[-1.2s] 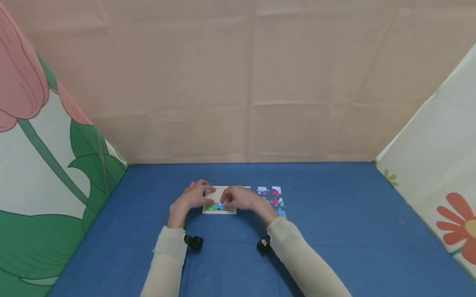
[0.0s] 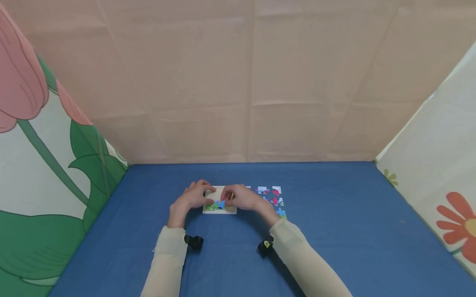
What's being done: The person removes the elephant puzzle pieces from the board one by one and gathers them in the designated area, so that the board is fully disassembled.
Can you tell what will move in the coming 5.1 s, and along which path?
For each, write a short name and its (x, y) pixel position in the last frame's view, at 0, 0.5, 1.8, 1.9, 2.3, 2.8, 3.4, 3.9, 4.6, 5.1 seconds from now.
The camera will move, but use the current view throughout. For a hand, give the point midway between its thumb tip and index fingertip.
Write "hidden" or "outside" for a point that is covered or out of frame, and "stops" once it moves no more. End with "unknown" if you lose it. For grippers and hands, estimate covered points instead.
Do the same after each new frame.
blue and green puzzle piece: (221, 205) (226, 204) (241, 205) (243, 206) (246, 207) (255, 208) (264, 213) (266, 215) stops
right hand: (232, 203) (238, 201) (254, 204) (255, 204) (259, 205) (268, 206) (277, 211) (279, 212) (268, 206) (253, 203)

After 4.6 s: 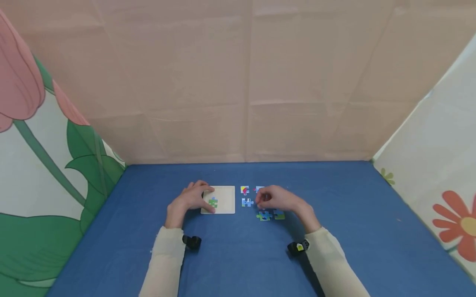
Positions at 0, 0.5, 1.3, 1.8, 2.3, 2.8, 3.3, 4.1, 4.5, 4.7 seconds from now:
right hand: (266, 206) (252, 203) (233, 200) (226, 200) (222, 202) (221, 203) (222, 205) (223, 204) (225, 202) (226, 201)

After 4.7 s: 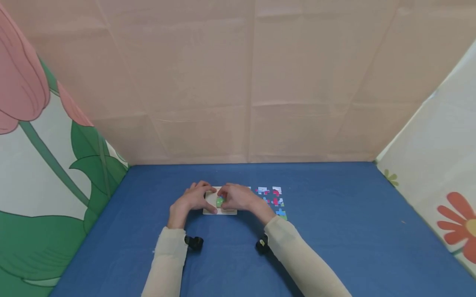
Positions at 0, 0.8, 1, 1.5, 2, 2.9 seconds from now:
green corner puzzle piece: (219, 202) (228, 204) (231, 204) (238, 209) (247, 212) hidden
right hand: (228, 202) (237, 204) (239, 205) (247, 208) (254, 213) unknown

